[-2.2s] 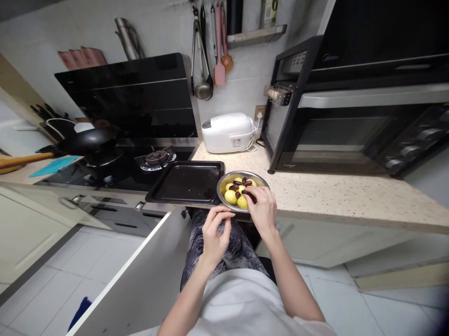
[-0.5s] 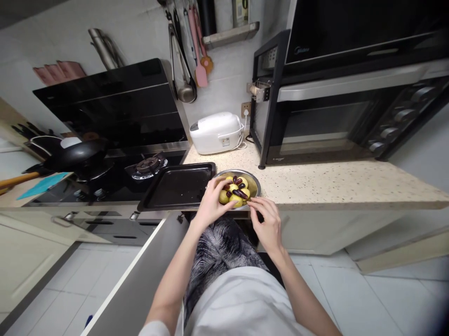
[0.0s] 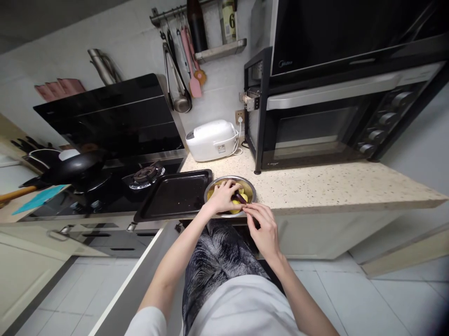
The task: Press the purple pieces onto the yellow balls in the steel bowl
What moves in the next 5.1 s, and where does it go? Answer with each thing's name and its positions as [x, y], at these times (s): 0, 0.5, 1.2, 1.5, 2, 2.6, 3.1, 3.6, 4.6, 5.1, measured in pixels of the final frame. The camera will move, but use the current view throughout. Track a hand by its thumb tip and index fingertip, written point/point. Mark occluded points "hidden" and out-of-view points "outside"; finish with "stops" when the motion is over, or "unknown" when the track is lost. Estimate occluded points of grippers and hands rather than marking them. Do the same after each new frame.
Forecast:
handful of dark purple pieces: [238, 196] [236, 193] [234, 187] [233, 186] [193, 174] [161, 201] [150, 212] stops
small handful of dark purple pieces: hidden hidden hidden hidden [227, 197] [227, 197] [227, 197] [229, 196] [174, 197] [154, 205]
left hand: [244, 207]/[243, 191] [244, 197]/[240, 193] [240, 191]/[239, 186] [238, 188]/[238, 186] [203, 172]/[200, 175] [165, 202]/[165, 201] [191, 197]/[191, 190] [227, 205]/[235, 189] [187, 200]/[188, 192] [165, 207]/[169, 202]
right hand: [249, 214]/[241, 210] [250, 213]/[241, 211] [249, 214]/[241, 211] [250, 210]/[242, 209] [235, 189]/[224, 184] [237, 197]/[232, 192] [234, 194]/[230, 192] [236, 199]/[230, 193] [213, 191]/[210, 184] [243, 195]/[242, 190]

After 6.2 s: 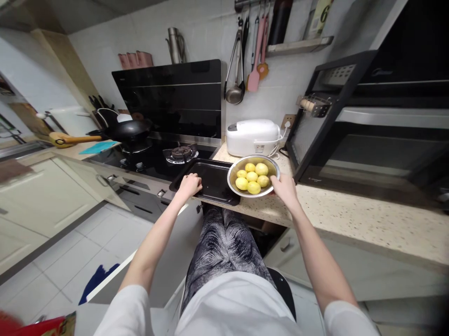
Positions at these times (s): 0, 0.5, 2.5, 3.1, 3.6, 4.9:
steel bowl: [253, 176] [235, 169] [232, 162] [251, 155] [286, 193] [269, 200]
left hand: [200, 185]/[200, 188] [231, 178]/[225, 165] unknown
right hand: [272, 179]/[268, 184] [250, 163]/[251, 165] [235, 170]/[231, 156] [264, 157]/[265, 144] [309, 204]/[302, 205] [294, 208]/[289, 199]

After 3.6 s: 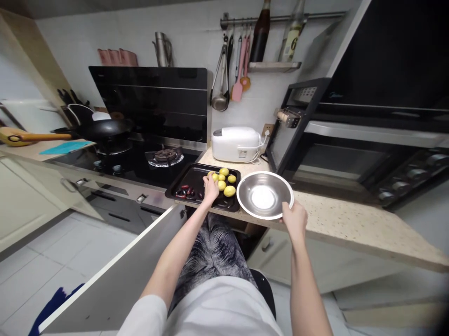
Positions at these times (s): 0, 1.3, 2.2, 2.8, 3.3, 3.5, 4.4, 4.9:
steel bowl: [265, 195] [252, 202] stops
yellow ball: hidden [223, 183] [250, 199] [255, 200] [260, 204] stops
yellow ball: [229, 190] [229, 190] [229, 190] [229, 190] [229, 190] [229, 190] [246, 191] [251, 196]
left hand: [216, 182]/[214, 173] [226, 188]/[224, 177] [244, 224]/[250, 215] [243, 223]/[251, 214] [231, 212]/[238, 204] [220, 194]/[224, 184] [242, 198]/[245, 189] [248, 200]/[248, 192]
right hand: [285, 204]/[279, 205] [272, 208]/[267, 200] [251, 202]/[248, 194] [260, 200]/[254, 197] [256, 222]/[252, 213] [255, 226]/[250, 216] [260, 225]/[252, 221] [262, 226]/[253, 222]

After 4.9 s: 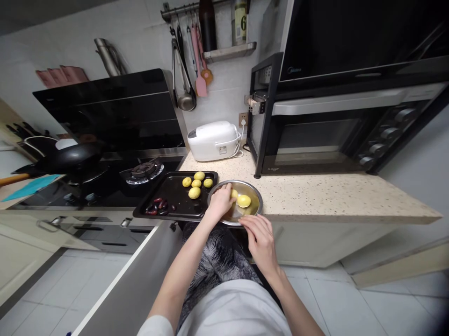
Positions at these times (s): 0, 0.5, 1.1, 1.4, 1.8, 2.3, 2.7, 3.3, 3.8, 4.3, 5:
yellow ball: [194, 192] [194, 192] [195, 194] [195, 194] [215, 194] [225, 201] stops
yellow ball: [208, 182] [208, 182] [208, 182] [208, 182] [208, 182] [208, 182] [208, 182] [208, 182] [208, 182] [208, 181] [231, 209]
left hand: [234, 198]/[233, 190] [218, 191]/[220, 186] [195, 196]/[198, 188] [195, 201]/[197, 188] [217, 198]/[215, 189] [225, 207]/[225, 198] [225, 204]/[222, 195] [222, 205]/[221, 195] [206, 185]/[211, 177] [208, 187]/[212, 177] [229, 214]/[236, 208]

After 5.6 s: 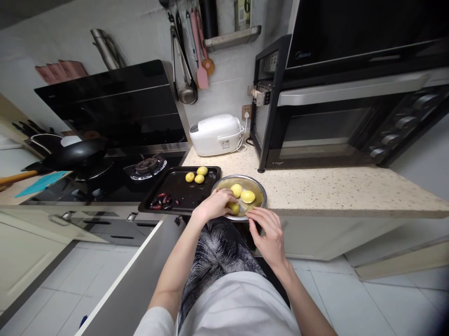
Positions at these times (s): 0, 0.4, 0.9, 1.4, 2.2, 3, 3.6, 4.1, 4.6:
yellow ball: [199, 178] [199, 178] [199, 178] [199, 178] [201, 178] [233, 207] stops
left hand: [232, 210]/[240, 206] [234, 210]/[239, 202] [219, 219]/[226, 216] [214, 222]/[221, 219] [214, 222]/[221, 216] [227, 227]/[233, 214] stops
right hand: [251, 219]/[245, 216] [251, 219]/[245, 216] [242, 207]/[237, 205] [209, 184]/[202, 179] [207, 184]/[199, 176] [233, 213]/[227, 207] [254, 198]/[248, 194] [253, 199]/[245, 192] [251, 193]/[241, 188]

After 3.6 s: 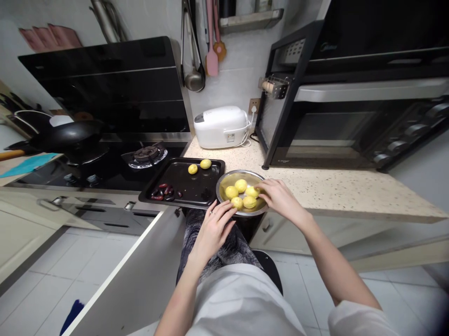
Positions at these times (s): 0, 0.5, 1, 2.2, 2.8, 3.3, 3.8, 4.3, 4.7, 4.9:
yellow ball: [206, 163] [206, 163] [206, 163] [206, 163] [206, 163] [206, 163] [206, 162] [219, 162] [245, 189] [244, 189]
left hand: [233, 221]/[240, 210] [234, 221]/[241, 210] [235, 222]/[243, 210] [235, 222]/[242, 210] [235, 222]/[242, 209] [207, 190]/[209, 179] [207, 169]/[208, 162] [222, 168]/[221, 160] [248, 195]/[252, 184] [246, 197]/[250, 187]
right hand: [260, 195]/[253, 190] [257, 195]/[250, 188] [256, 189]/[246, 183] [252, 197]/[246, 192] [254, 203]/[245, 199] [258, 202]/[252, 202] [257, 211]/[251, 205] [252, 211]/[247, 201] stops

